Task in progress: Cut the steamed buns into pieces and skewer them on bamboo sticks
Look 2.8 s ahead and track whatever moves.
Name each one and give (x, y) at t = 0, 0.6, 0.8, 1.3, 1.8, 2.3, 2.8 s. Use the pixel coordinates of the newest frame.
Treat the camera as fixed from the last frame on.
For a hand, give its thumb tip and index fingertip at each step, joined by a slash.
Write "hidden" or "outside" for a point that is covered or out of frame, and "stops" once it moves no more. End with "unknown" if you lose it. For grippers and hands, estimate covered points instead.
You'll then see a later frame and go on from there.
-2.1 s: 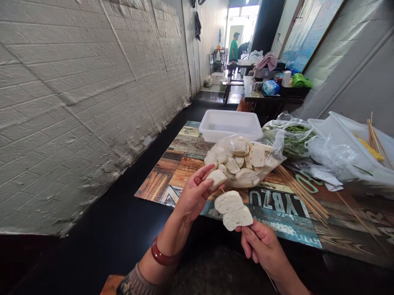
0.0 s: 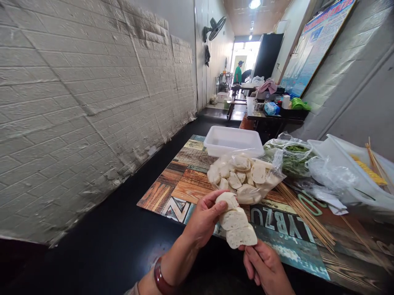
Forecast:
bamboo skewer with two bun slices: (238, 229) (240, 230) (241, 230) (241, 231) (240, 230) (240, 230) (230, 214)
white steamed bun slice: (227, 201) (226, 203) (228, 204) (229, 207) (230, 208) (230, 208) (221, 193)
left hand: (228, 203)/(230, 193) (229, 204)/(225, 191) (232, 206)/(228, 198) (236, 208)/(233, 203) (236, 209)/(233, 205) (236, 209)/(234, 205) (209, 184)/(217, 182)

